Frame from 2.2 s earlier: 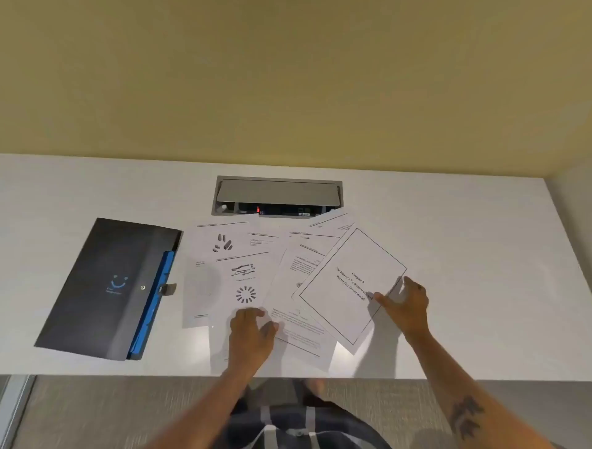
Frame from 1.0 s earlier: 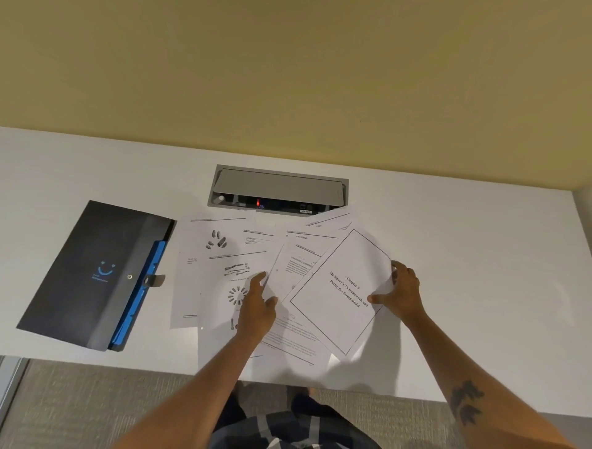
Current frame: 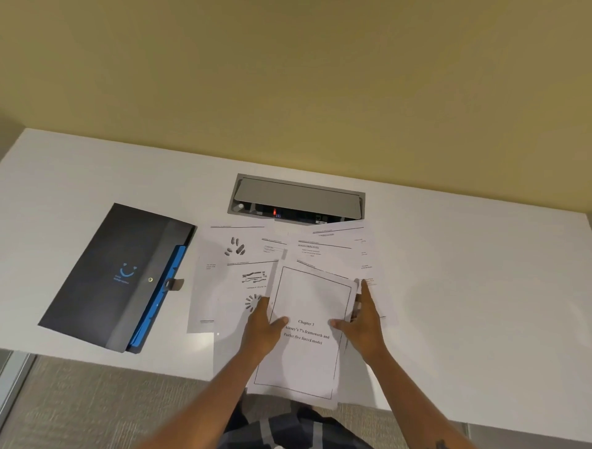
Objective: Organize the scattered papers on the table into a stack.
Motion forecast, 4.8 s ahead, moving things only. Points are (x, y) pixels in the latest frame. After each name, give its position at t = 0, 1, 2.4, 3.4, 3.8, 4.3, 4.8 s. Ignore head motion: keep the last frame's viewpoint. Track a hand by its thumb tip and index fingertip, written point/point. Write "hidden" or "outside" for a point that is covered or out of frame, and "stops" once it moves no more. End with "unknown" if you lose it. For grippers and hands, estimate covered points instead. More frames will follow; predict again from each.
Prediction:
paper stack with bordered title page: (303, 333) (249, 351) (264, 340) (267, 353) (256, 355) (261, 363) (258, 367)
printed sheet with list and text: (333, 259) (326, 303) (364, 320) hidden hidden hidden hidden
printed sheet with dense text: (346, 235) (346, 235) (346, 235) (347, 276) (347, 274) (354, 297) (354, 323)
left hand: (288, 317)/(278, 302) (222, 344)/(208, 331) (237, 330)/(225, 311) (238, 348)/(232, 334) (228, 358)/(218, 348) (232, 367)/(224, 356) (229, 374)/(220, 358)
right hand: (327, 322)/(358, 280) (330, 285)/(349, 240) (392, 276)/(389, 271) (351, 257)/(366, 247) (345, 254)/(381, 236) (351, 276)/(389, 259) (351, 305)/(380, 298)

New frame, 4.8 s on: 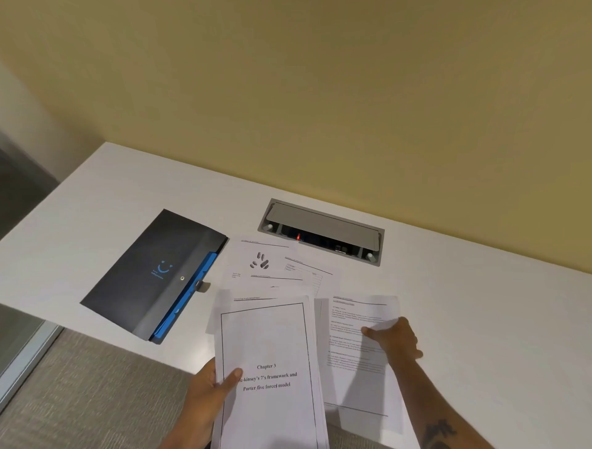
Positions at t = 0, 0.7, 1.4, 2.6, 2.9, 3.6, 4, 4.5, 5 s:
paper stack with bordered title page: (267, 376) (282, 363) (250, 372) (216, 360) (214, 361) (213, 363) (214, 364) (212, 365) (219, 359)
sheet with circular diagram: (276, 282) (276, 282) (276, 282) (276, 282) (276, 282) (276, 282) (276, 282) (270, 321) (275, 328)
left hand: (242, 373)/(235, 358) (256, 357)/(254, 338) (226, 375)/(224, 356) (184, 373)/(181, 357) (183, 373)/(178, 358) (183, 374)/(178, 363) (184, 375)/(177, 362) (183, 376)/(176, 364) (188, 368)/(187, 356)
right hand: (362, 330)/(391, 329) (369, 319)/(363, 311) (287, 317)/(275, 319) (287, 301)/(311, 266) (286, 301)/(309, 266) (285, 301)/(306, 268) (284, 302)/(309, 263) (287, 303)/(308, 273) (310, 303)/(305, 302)

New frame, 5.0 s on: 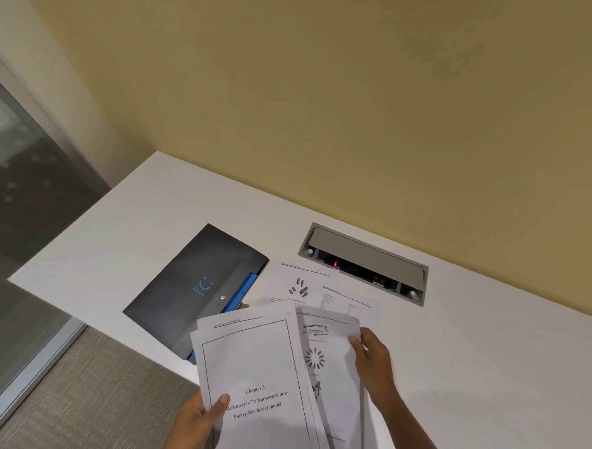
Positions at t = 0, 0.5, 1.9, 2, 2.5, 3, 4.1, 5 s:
paper stack with bordered title page: (258, 391) (277, 393) (258, 377) (261, 377) (279, 373) (256, 370) (286, 369) (341, 319)
sheet with printed table: (347, 306) (347, 306) (350, 359) (348, 361) hidden hidden hidden hidden
left hand: (229, 398)/(225, 383) (250, 395)/(245, 375) (230, 381)/(230, 366) (235, 376)/(234, 362) (249, 379)/(248, 361) (226, 376)/(229, 361) (255, 372)/(252, 361) (301, 313)/(301, 305)
right hand: (354, 342)/(349, 340) (322, 359)/(313, 354) (367, 358)/(370, 348) (369, 360)/(368, 351) (320, 359)/(312, 349) (306, 305)/(332, 267) (320, 385)/(315, 369) (371, 332)/(379, 319)

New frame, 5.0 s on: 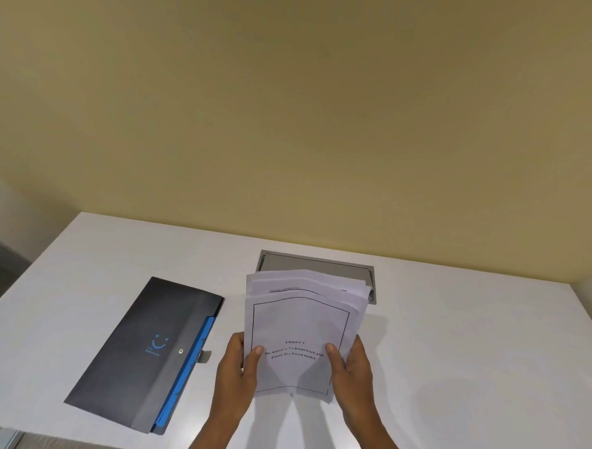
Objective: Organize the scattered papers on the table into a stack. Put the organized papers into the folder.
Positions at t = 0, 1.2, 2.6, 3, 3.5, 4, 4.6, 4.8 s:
black and blue folder with smiley: (146, 352) (146, 352) (146, 352) (147, 350) (154, 346) (227, 355) (273, 362) (274, 364)
paper stack with bordered title page: (299, 341) (298, 352) (302, 396) (303, 394) (311, 386) (321, 357) (343, 360) (334, 363)
left hand: (260, 346)/(258, 338) (266, 363)/(260, 346) (186, 379)/(164, 349) (183, 379)/(165, 351) (167, 381)/(165, 357) (223, 365)/(229, 338) (269, 363)/(276, 375) (271, 364)/(276, 380)
right hand: (329, 344)/(332, 331) (319, 361)/(325, 343) (329, 399)/(330, 395) (331, 397)/(332, 391) (339, 387)/(340, 383) (356, 353)/(356, 347) (369, 337)/(370, 335) (358, 336)/(361, 341)

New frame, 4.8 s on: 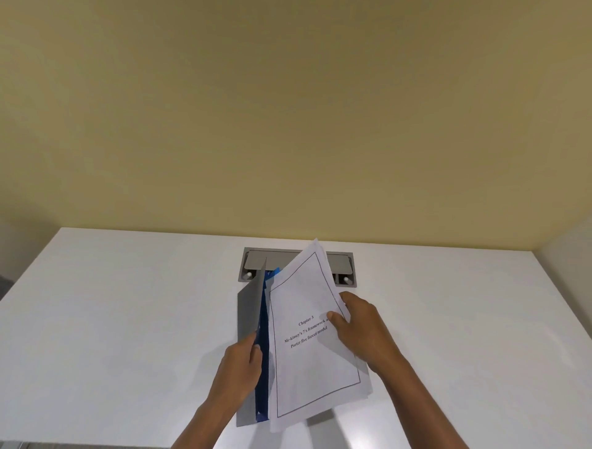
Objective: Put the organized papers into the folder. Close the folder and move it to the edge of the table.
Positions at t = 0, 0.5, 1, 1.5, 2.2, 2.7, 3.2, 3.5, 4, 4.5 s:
black and blue folder with smiley: (256, 343) (256, 347) (258, 350) (274, 348) (276, 350) (272, 360) (268, 358) (267, 358) (266, 358) (247, 364)
paper stack with bordered title page: (312, 337) (292, 338) (293, 335) (280, 339) (295, 341) hidden hidden hidden hidden hidden
left hand: (255, 346)/(260, 358) (258, 349)/(266, 352) (263, 349)/(268, 346) (267, 347)/(273, 338) (294, 352)/(290, 349) (306, 379)/(300, 360) (285, 391)/(292, 360) (289, 393)/(293, 359) (282, 379)/(284, 364) (204, 395)/(202, 384)
right hand: (332, 310)/(335, 315) (312, 309)/(317, 319) (311, 309)/(312, 314) (277, 334)/(277, 332) (296, 343)/(299, 345) (339, 375)/(331, 381) (307, 355)/(307, 359) (302, 356)/(299, 357) (302, 357)/(303, 352) (283, 385)/(291, 369)

